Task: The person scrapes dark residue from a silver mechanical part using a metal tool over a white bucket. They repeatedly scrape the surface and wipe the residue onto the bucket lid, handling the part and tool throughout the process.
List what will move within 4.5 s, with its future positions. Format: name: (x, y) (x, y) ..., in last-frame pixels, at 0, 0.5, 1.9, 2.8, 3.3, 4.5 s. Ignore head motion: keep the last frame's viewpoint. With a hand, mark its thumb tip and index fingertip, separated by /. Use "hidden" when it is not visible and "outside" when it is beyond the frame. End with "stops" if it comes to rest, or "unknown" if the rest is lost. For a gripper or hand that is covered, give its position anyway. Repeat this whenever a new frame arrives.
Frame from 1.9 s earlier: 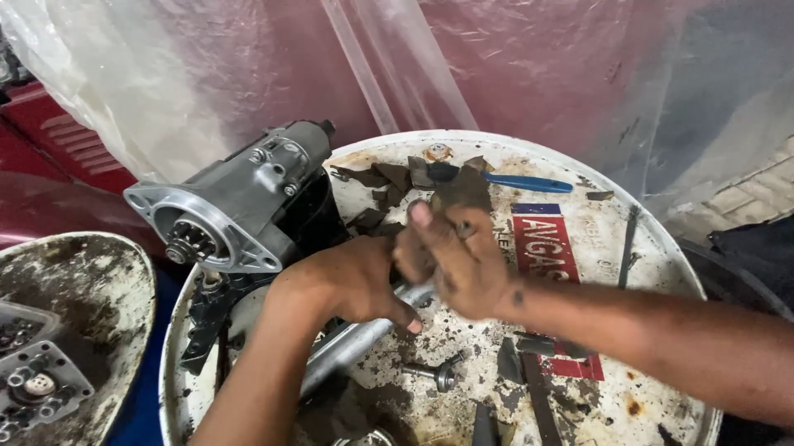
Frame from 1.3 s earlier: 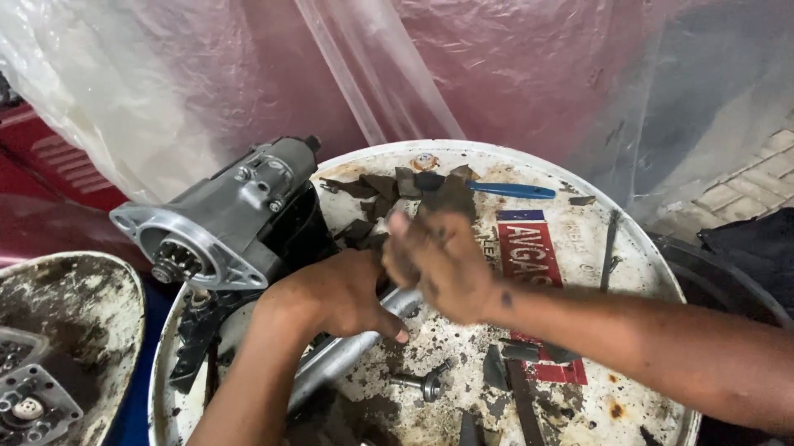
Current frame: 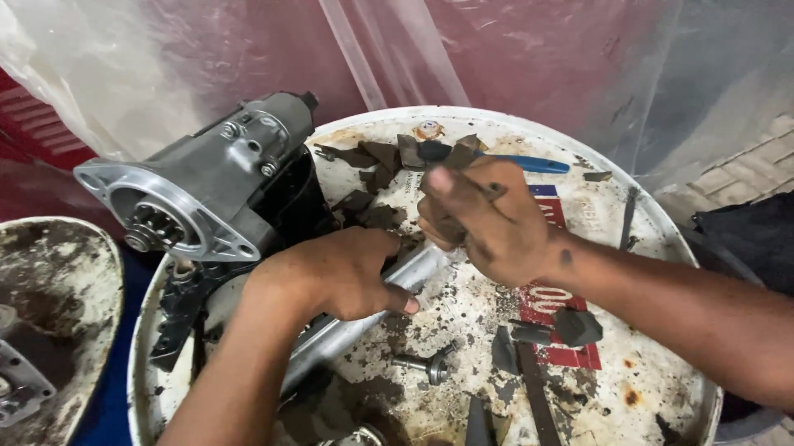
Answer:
silver curved metal housing part: (355, 326) (356, 329) (360, 313) stops
thin metal wire brush tool: (471, 204) (449, 218) (458, 191) (464, 236) (467, 182) (490, 188)
left hand: (423, 304)/(393, 260) (431, 316)/(400, 276) (415, 310)/(395, 286) (421, 294)/(400, 272) (424, 301)/(403, 270) (418, 302)/(393, 284)
right hand: (426, 191)/(455, 250) (415, 188)/(455, 259) (437, 153)/(448, 230) (432, 224)/(435, 273) (435, 159)/(459, 218) (473, 191)/(500, 243)

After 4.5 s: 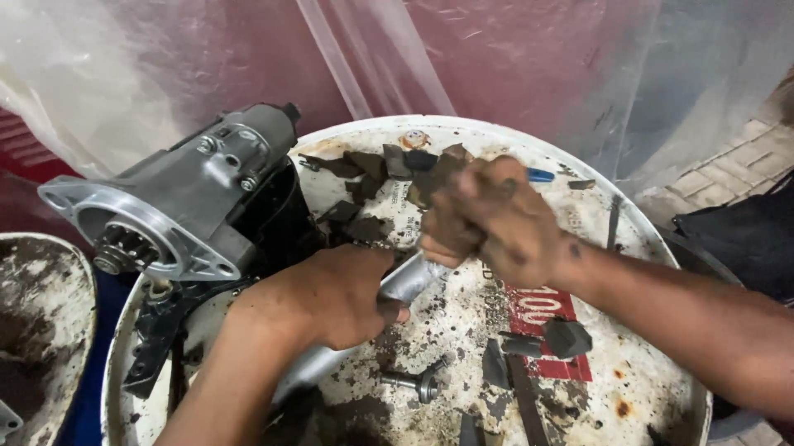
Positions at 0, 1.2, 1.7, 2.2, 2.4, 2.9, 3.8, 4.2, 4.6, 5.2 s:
silver curved metal housing part: (355, 330) (392, 309) (404, 300) (407, 299) (399, 295) (394, 300) stops
thin metal wire brush tool: (481, 202) (447, 184) (459, 174) (462, 203) (467, 197) (465, 198) (453, 208) (457, 200) (451, 207) (455, 194)
left hand: (410, 317)/(384, 298) (424, 252)/(428, 249) (410, 266)/(403, 280) (429, 259)/(413, 264) (432, 274)/(406, 265) (429, 282)/(406, 280) (430, 284)/(403, 276) (429, 285)/(399, 282) (429, 285)/(401, 275) (428, 282)/(399, 287)
right hand: (464, 206)/(491, 257) (421, 198)/(458, 217) (442, 161)/(458, 216) (440, 234)/(467, 230) (450, 227)/(471, 229) (451, 226)/(469, 225) (440, 238)/(456, 235) (448, 226)/(469, 227) (435, 237)/(455, 235) (446, 218)/(460, 219)

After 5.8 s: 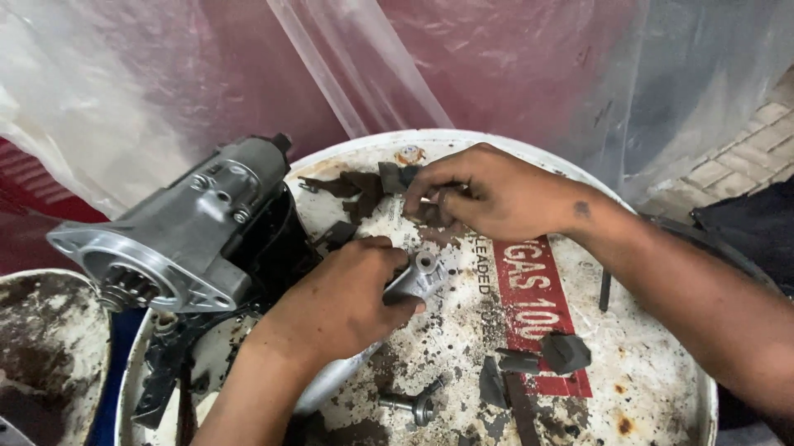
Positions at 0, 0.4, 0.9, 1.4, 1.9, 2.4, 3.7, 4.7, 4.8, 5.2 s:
thin metal wire brush tool: (444, 191) (482, 127) (449, 225) (460, 225) (454, 253) (458, 260) (462, 251) (462, 256) (458, 254) (455, 250)
left hand: (419, 306)/(397, 300) (413, 313)/(399, 295) (423, 323)/(399, 297) (421, 320)/(405, 295) (426, 317)/(413, 290) stops
right hand: (436, 204)/(407, 218) (433, 157)/(432, 195) (411, 257)/(427, 272) (421, 250)/(429, 246) (417, 276)/(426, 272) (426, 276)/(429, 273) (428, 269)/(434, 266) (422, 277)/(436, 275) (423, 277)/(438, 273) (427, 278)/(430, 270)

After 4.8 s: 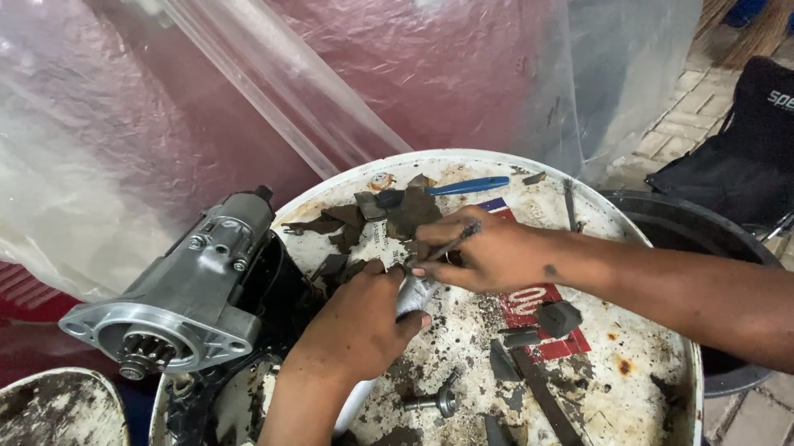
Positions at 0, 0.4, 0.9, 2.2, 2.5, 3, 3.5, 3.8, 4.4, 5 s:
thin metal wire brush tool: (443, 249) (440, 247) (448, 225) (445, 208) (433, 243) (449, 206) (475, 261) (479, 259) (475, 272) (472, 286)
left hand: (428, 316)/(410, 289) (428, 314)/(410, 291) (426, 317)/(410, 292) (432, 317)/(411, 293) (429, 317)/(419, 275) (432, 316)/(421, 280) (431, 317)/(409, 294) (431, 315)/(417, 284) (428, 315)/(410, 299) (429, 314)/(410, 296)
right hand: (417, 277)/(429, 271) (421, 277)/(422, 270) (421, 258)/(432, 263) (429, 240)/(447, 253) (427, 262)/(445, 258) (444, 275)/(408, 190) (442, 274)/(431, 280) (427, 275)/(456, 291) (469, 287)/(482, 302) (460, 300)/(494, 304)

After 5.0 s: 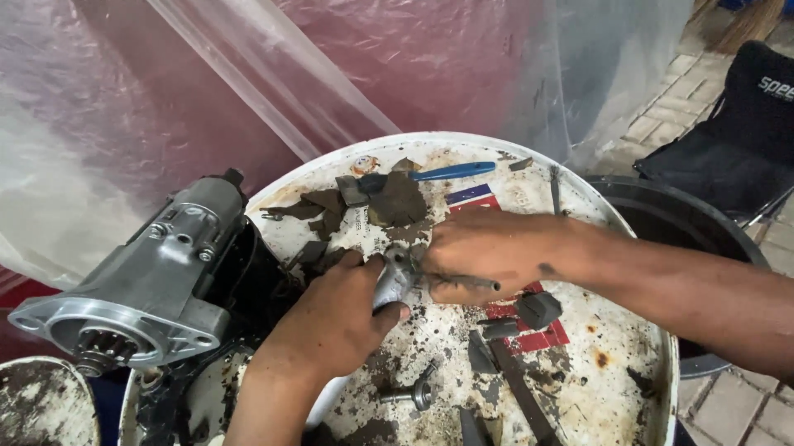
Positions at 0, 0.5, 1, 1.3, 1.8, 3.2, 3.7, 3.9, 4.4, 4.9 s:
thin metal wire brush tool: (449, 278) (453, 253) (444, 253) (455, 216) (448, 233) (439, 227) (444, 241) (453, 226) (446, 245) (444, 233)
left hand: (405, 305)/(386, 286) (407, 306)/(390, 292) (401, 304)/(381, 290) (401, 303)/(382, 284) (392, 300)/(377, 266) (389, 304)/(374, 274) stops
right hand: (436, 292)/(471, 296) (431, 277)/(467, 284) (420, 271)/(457, 279) (426, 221)/(457, 236) (425, 256)/(456, 263) (424, 233)/(442, 247) (419, 263)/(447, 279) (417, 234)/(446, 252) (415, 268)/(437, 286) (421, 247)/(450, 264)

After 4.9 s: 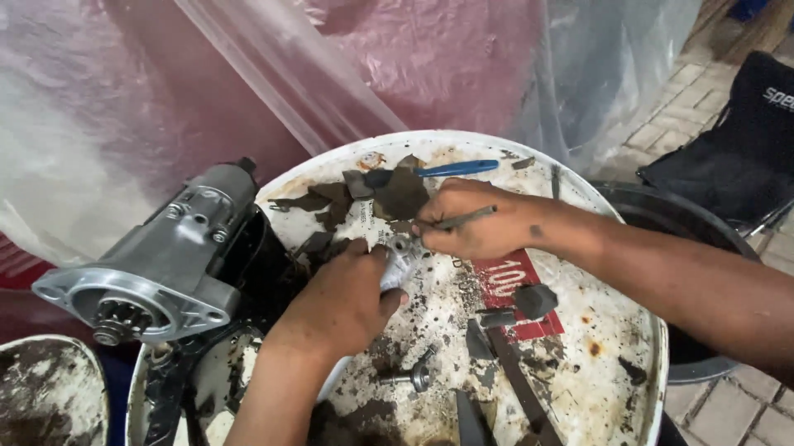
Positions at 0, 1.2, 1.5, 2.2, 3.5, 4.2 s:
silver curved metal housing part: (372, 313) (370, 315) (368, 313) (367, 313) (381, 296) (382, 295)
thin metal wire brush tool: (447, 223) (448, 241) (453, 230) (439, 232) (446, 258) (448, 271)
left hand: (397, 293)/(380, 262) (407, 304)/(378, 286) (409, 305)/(383, 288) (404, 307)/(375, 291) (407, 308)/(379, 292) (399, 299)/(384, 281)
right hand: (424, 236)/(451, 252) (406, 257)/(427, 273) (405, 248)/(417, 261) (417, 234)/(436, 244) (416, 261)/(426, 271) (422, 286)/(439, 307)

